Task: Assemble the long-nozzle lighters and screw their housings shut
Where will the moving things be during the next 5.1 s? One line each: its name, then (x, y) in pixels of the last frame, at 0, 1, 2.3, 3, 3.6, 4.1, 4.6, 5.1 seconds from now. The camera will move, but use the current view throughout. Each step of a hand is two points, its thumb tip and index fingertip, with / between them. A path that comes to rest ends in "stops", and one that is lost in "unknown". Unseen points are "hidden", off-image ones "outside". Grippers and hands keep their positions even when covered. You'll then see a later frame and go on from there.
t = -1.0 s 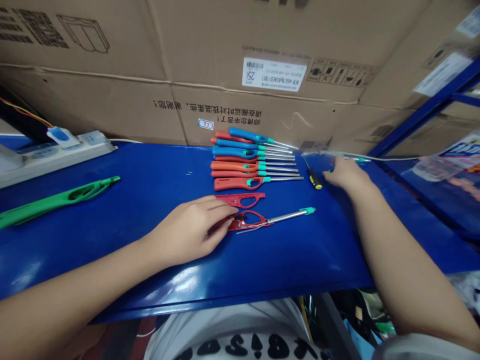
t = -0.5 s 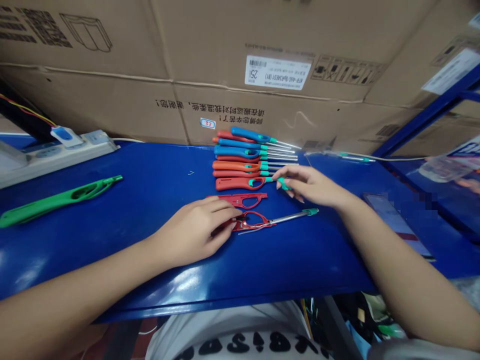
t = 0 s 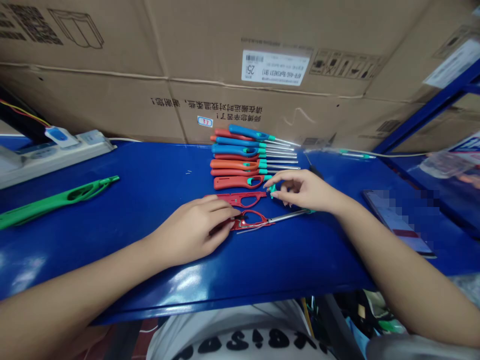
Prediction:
small teal plastic trigger: (273, 189) (278, 193) (274, 199) (282, 204) (272, 203) (246, 219) stops
right hand: (272, 196)/(265, 190) (273, 201)/(272, 197) (280, 192)/(279, 198) (284, 206)/(279, 206) (278, 208)/(281, 208) (257, 221)/(256, 225) stops

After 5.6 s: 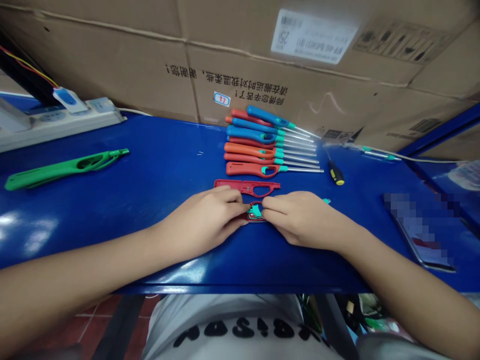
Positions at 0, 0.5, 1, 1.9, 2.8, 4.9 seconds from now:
left hand: (247, 220)/(249, 216) (247, 221)/(244, 219) (243, 219)/(244, 220) (242, 220)/(246, 217) (242, 221)/(248, 216) (235, 229)/(252, 221)
right hand: (274, 217)/(271, 222) (275, 219)/(270, 222) (270, 214)/(269, 214) (288, 214)/(291, 222) (279, 218)/(297, 219) (281, 228)/(274, 229)

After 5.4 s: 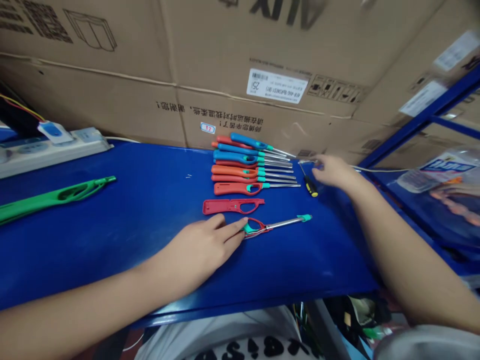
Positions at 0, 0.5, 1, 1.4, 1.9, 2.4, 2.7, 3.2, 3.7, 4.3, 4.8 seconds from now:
clear lighter gas tank with valve: hidden hidden (328, 167) (317, 166) (285, 166) (235, 207) (231, 211) (233, 210) (233, 214) (233, 218) (234, 218)
metal nozzle tube with teal fittings: (332, 167) (330, 164) (331, 172) (336, 180) (336, 184) stops
left hand: (223, 243)/(240, 236) (224, 240)/(251, 231) (222, 241)/(252, 231) (223, 241)/(253, 232) (238, 239)/(255, 223) (241, 208)/(246, 208) (243, 204)/(241, 214) (239, 203)/(235, 220) (240, 207)/(237, 225) (241, 214)/(232, 231) (240, 212)/(232, 229)
right hand: (310, 169)/(308, 163) (320, 164)/(324, 158) (319, 175)/(320, 171) (316, 168)/(319, 166) (281, 175)/(291, 181) (245, 235)/(241, 226) (248, 240)/(247, 238) (244, 220)/(249, 220) (244, 223)/(247, 224) (246, 220)/(243, 221) (248, 218)/(248, 220)

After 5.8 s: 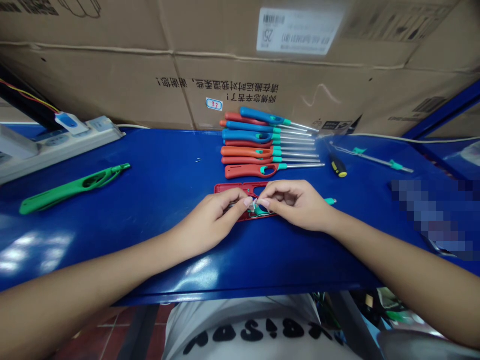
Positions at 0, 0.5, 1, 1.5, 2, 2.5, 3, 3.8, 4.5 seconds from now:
clear lighter gas tank with valve: (247, 204) (247, 206) (248, 208) (247, 205) (247, 206) (245, 204) (237, 214) (233, 228) (234, 216)
left hand: (254, 200)/(247, 216) (254, 202)/(246, 218) (256, 204)/(247, 220) (253, 200)/(244, 217) (256, 203)/(245, 217) (253, 200)/(250, 214) (239, 210)/(238, 215) (235, 232)/(231, 229) (233, 219)/(234, 220)
right hand: (260, 204)/(261, 207) (256, 206)/(261, 209) (254, 209)/(263, 211) (258, 202)/(258, 204) (256, 206)/(263, 210) (257, 203)/(256, 202) (261, 195)/(255, 194) (261, 195)/(255, 195) (260, 202)/(250, 200)

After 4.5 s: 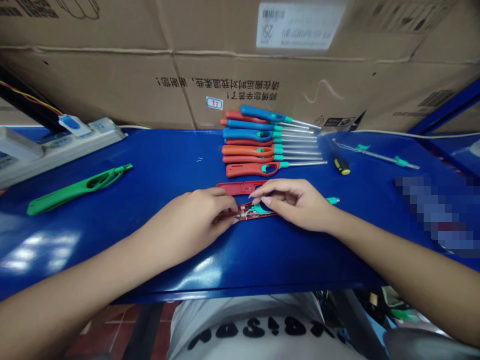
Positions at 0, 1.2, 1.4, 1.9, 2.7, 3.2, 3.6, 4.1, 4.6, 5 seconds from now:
right hand: (261, 201)/(251, 199) (264, 220)/(247, 221) (268, 223)/(249, 225) (265, 217)/(250, 217) (261, 237)/(244, 215) (264, 230)/(242, 219) (263, 222)/(246, 221) (260, 221)/(248, 214) (264, 217)/(255, 215) (267, 219)/(256, 220)

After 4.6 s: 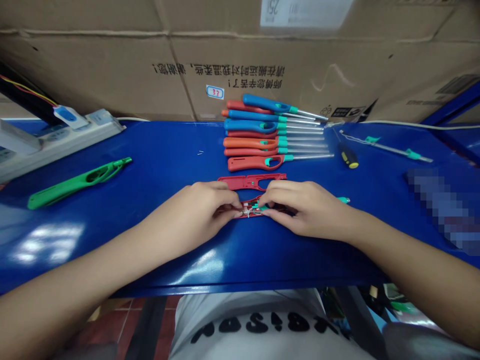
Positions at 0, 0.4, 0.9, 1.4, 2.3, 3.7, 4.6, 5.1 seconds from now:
left hand: (238, 212)/(242, 215) (238, 214)/(242, 216) (238, 214)/(242, 216) (249, 218)/(260, 216) (248, 214)/(261, 213) (233, 212)/(238, 213) (235, 209)/(238, 209) (246, 216)/(261, 213)
right hand: (267, 212)/(258, 210) (271, 214)/(258, 215) (271, 216)/(255, 212) (274, 212)/(258, 213) (282, 206)/(272, 209) (282, 210)/(270, 209) (273, 209)/(266, 209) (272, 210)/(265, 209)

